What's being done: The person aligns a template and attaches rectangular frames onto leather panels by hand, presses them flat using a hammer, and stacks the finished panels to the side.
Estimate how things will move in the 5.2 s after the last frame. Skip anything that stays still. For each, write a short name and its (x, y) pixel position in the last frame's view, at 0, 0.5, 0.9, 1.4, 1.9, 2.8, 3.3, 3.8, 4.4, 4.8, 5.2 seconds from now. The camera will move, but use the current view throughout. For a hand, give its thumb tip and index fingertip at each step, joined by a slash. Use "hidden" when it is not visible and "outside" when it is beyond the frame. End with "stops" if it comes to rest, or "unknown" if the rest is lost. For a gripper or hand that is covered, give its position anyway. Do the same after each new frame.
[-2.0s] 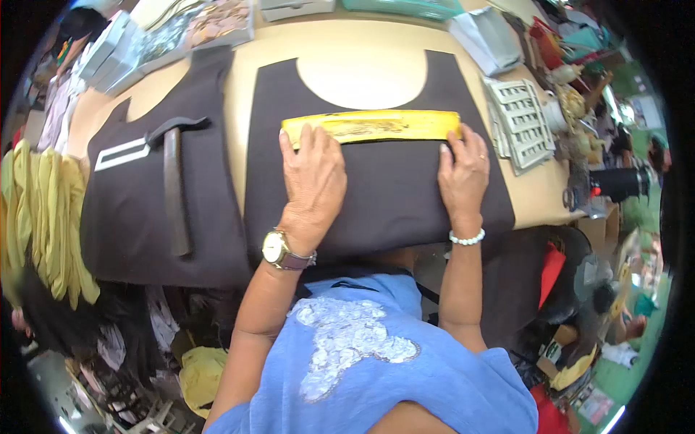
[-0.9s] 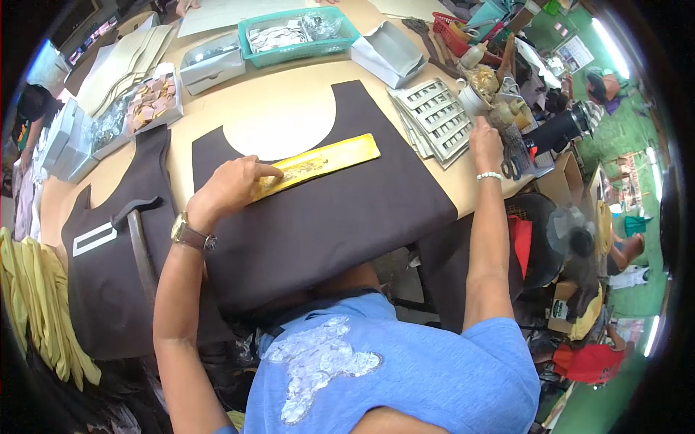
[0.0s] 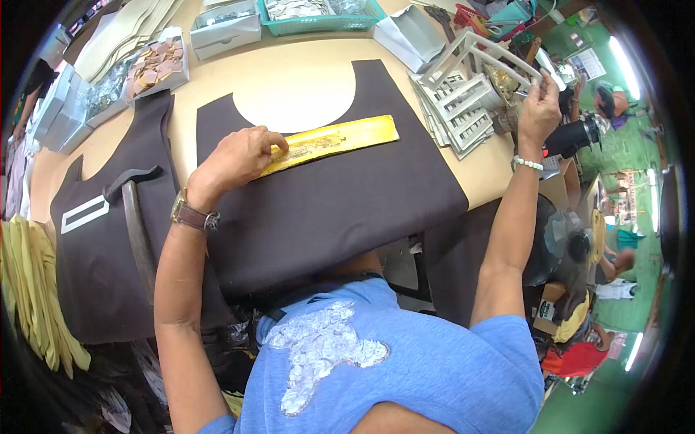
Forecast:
yellow template strip: (328, 142) (327, 141) (329, 141) (330, 141) (329, 141) (330, 141) (326, 141) (313, 145) stops
white rectangular frame: (500, 60) (456, 77) (443, 73) (446, 75) (448, 78) (479, 60) (414, 93) (337, 106) (327, 172) stops
white rectangular frame: (447, 60) (430, 60) (430, 60) (431, 64) (432, 59) (421, 60) stops
left hand: (269, 158)/(280, 151) (271, 156)/(279, 150) (271, 154)/(281, 151) (270, 156)/(281, 148) (270, 157)/(280, 149) (269, 155)/(281, 150) (266, 154)/(280, 150) (267, 154)/(276, 149) (261, 169)/(272, 153) (266, 182)/(276, 151) (267, 182)/(274, 150)
right hand: (536, 79)/(541, 70) (483, 105)/(479, 96) (437, 47)/(449, 55) (435, 49)/(443, 47) (438, 40)/(436, 42) (461, 29)/(454, 18) (390, 40)/(383, 30) (401, 125)/(411, 82) (369, 155)/(378, 135) stops

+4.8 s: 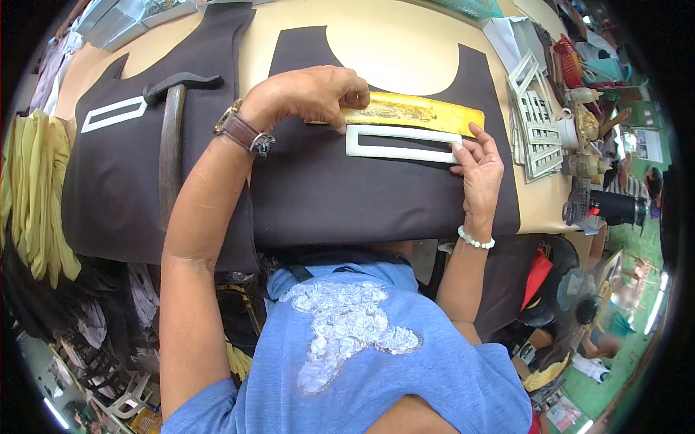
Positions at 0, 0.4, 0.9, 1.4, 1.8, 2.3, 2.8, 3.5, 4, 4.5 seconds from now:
yellow template strip: (400, 112) (402, 111) (416, 112) (418, 112) (418, 113) (405, 110) stops
left hand: (342, 132)/(362, 102) (343, 132)/(360, 101) (346, 132)/(360, 103) (349, 134)/(362, 102) (348, 130)/(360, 102) (341, 143)/(353, 140) (317, 157)/(352, 141) (316, 155)/(351, 142) stops
right hand: (454, 142)/(467, 126) (454, 142)/(467, 126) (457, 151)/(474, 136) (456, 148)/(476, 135) (455, 150)/(470, 136) (461, 160)/(455, 148) (462, 161)/(456, 147) (408, 177)/(408, 151) (482, 168)/(480, 149) (412, 161)/(409, 136)

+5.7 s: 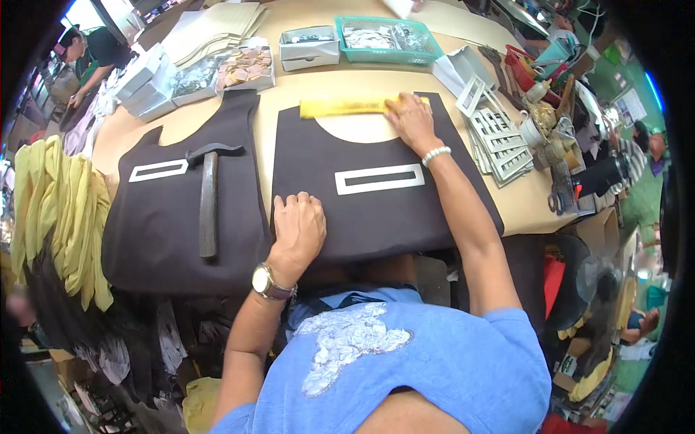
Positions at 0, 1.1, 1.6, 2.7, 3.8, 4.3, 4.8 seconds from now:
yellow template strip: (358, 106) hidden (363, 84) stops
white rectangular frame: (379, 179) (64, 298) (92, 157) (158, 172) stops
dark brown leather panel: (378, 195) (136, 324) (165, 241) (183, 223) (195, 214) (187, 213) (187, 213)
hammer: (208, 195) hidden hidden hidden (295, 138) (206, 195) (207, 194)
right hand: (388, 115)/(389, 103) (308, 182)/outside (174, 155)/(156, 124) (230, 159)/(236, 133) (311, 90)/(320, 71) (200, 135)/(210, 122) (284, 106)/(295, 100)

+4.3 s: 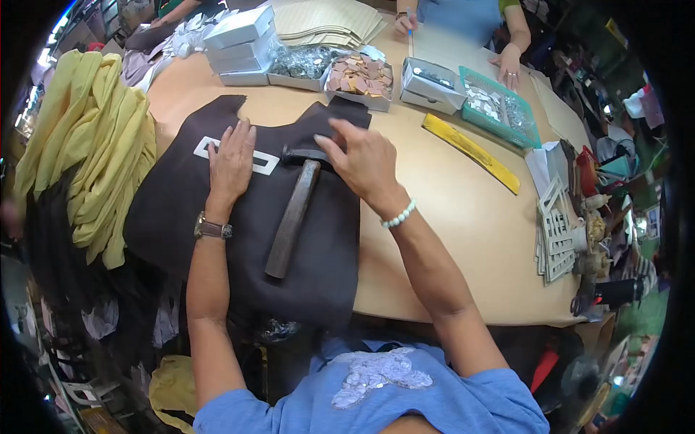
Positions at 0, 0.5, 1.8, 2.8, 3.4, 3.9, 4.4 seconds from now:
dark brown leather panel: hidden hidden (504, 367) (466, 245) (455, 261) (442, 262) (444, 262)
left hand: (250, 140)/(247, 121) (250, 143)/(248, 128) (244, 127)/(231, 99) (428, 264)/(408, 206) (462, 319)/(466, 280) (455, 329)/(463, 294) unknown
right hand: (319, 142)/(331, 130) (408, 146)/(412, 140) (551, 358)/(539, 360) (487, 247)/(507, 226) (508, 298)/(525, 286) (524, 212)/(523, 197) (507, 161)/(510, 149)

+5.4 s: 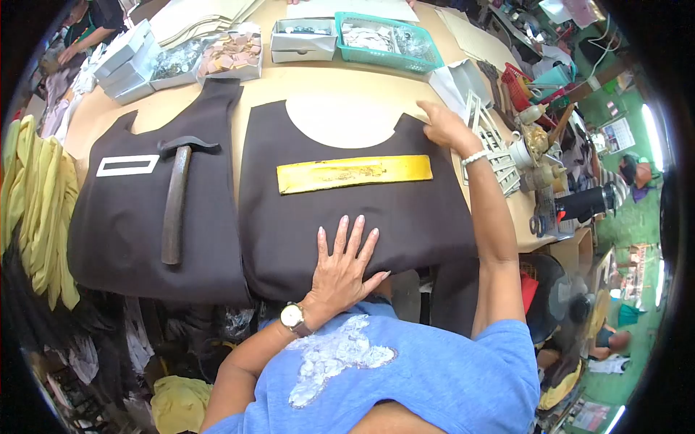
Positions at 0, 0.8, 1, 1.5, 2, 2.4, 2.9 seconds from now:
left hand: (384, 274)/(374, 233) (371, 248)/(352, 203) (301, 200)/(281, 168) (308, 194)/(293, 171) stops
right hand: (428, 125)/(420, 103) (438, 168)/(448, 152) (437, 177)/(446, 162) (438, 180)/(444, 163) (431, 184)/(433, 166) (425, 187)/(426, 170) (424, 188)/(425, 169)

